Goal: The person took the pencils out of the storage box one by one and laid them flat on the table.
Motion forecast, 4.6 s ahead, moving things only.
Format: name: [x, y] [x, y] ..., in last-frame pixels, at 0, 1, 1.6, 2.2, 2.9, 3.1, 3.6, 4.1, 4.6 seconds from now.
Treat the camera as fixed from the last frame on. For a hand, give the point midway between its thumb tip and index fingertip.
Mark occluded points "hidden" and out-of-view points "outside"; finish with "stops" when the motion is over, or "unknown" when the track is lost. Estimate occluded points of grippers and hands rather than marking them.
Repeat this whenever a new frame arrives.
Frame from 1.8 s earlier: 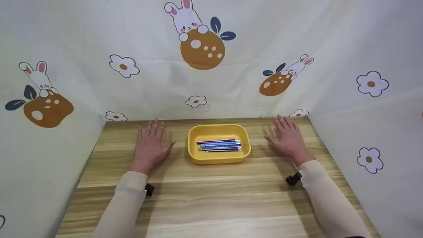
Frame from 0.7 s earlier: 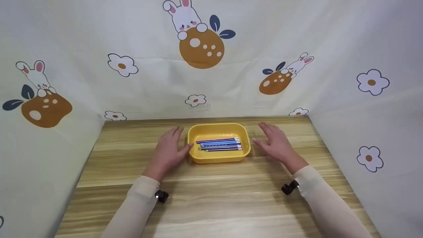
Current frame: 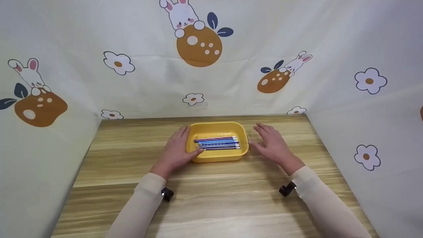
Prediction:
dark purple pencil: [222, 149] [222, 149] [222, 149] [222, 149] [220, 150] [221, 151] [221, 150] [222, 148] [228, 141]
right hand: [249, 136] [241, 140] [219, 145] [216, 152] [217, 152] [217, 153] [218, 153] [217, 151] [221, 144]

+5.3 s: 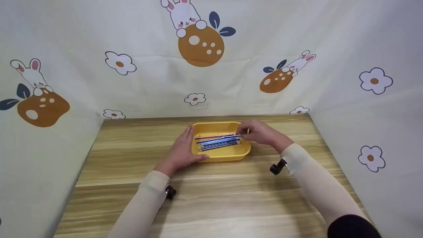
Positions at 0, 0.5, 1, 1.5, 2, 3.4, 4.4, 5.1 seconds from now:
dark purple pencil: [242, 135] [255, 129] [266, 124] [269, 124] [269, 128] stops
right hand: [237, 139] [250, 132] [262, 126] [266, 126] [265, 130] [264, 132] [259, 131] [235, 135]

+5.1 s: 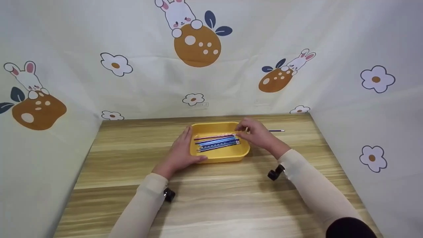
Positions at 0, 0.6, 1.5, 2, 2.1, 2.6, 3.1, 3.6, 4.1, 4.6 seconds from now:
dark purple pencil: [218, 147] [218, 147] [218, 148] [219, 149] [220, 150] [219, 150] [219, 146] [220, 144] [223, 140] [234, 137]
right hand: [234, 135] [219, 147] [214, 151] [215, 152] [215, 151] [216, 152] [216, 149] [217, 145] [222, 143] [231, 140]

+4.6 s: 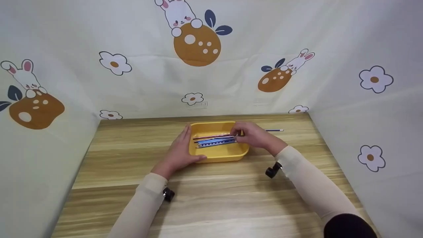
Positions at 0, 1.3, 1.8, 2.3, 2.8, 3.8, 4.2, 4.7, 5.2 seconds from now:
dark purple pencil: [233, 136] [261, 131] [269, 129] [270, 130] [270, 132] stops
right hand: [230, 139] [257, 133] [266, 132] [268, 132] [267, 134] [266, 136] [266, 136] [266, 137] [260, 134]

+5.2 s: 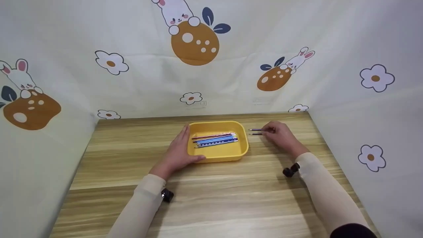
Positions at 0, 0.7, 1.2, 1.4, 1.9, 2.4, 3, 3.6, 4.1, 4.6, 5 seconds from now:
right hand: [259, 133] [236, 136] [224, 141] [220, 144] [214, 146] stops

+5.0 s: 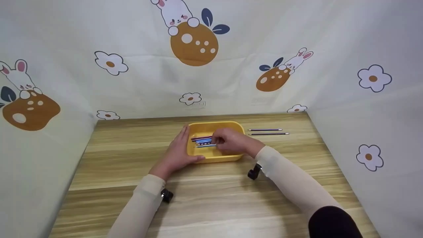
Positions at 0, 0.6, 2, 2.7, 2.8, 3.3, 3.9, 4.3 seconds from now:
light blue pencil: [216, 145] [219, 145] [238, 139] [252, 137] [254, 136] [265, 135] [269, 134] [269, 136]
right hand: [213, 148] [217, 147] [237, 142] [249, 140] [251, 139] [260, 137] [266, 137] [268, 138]

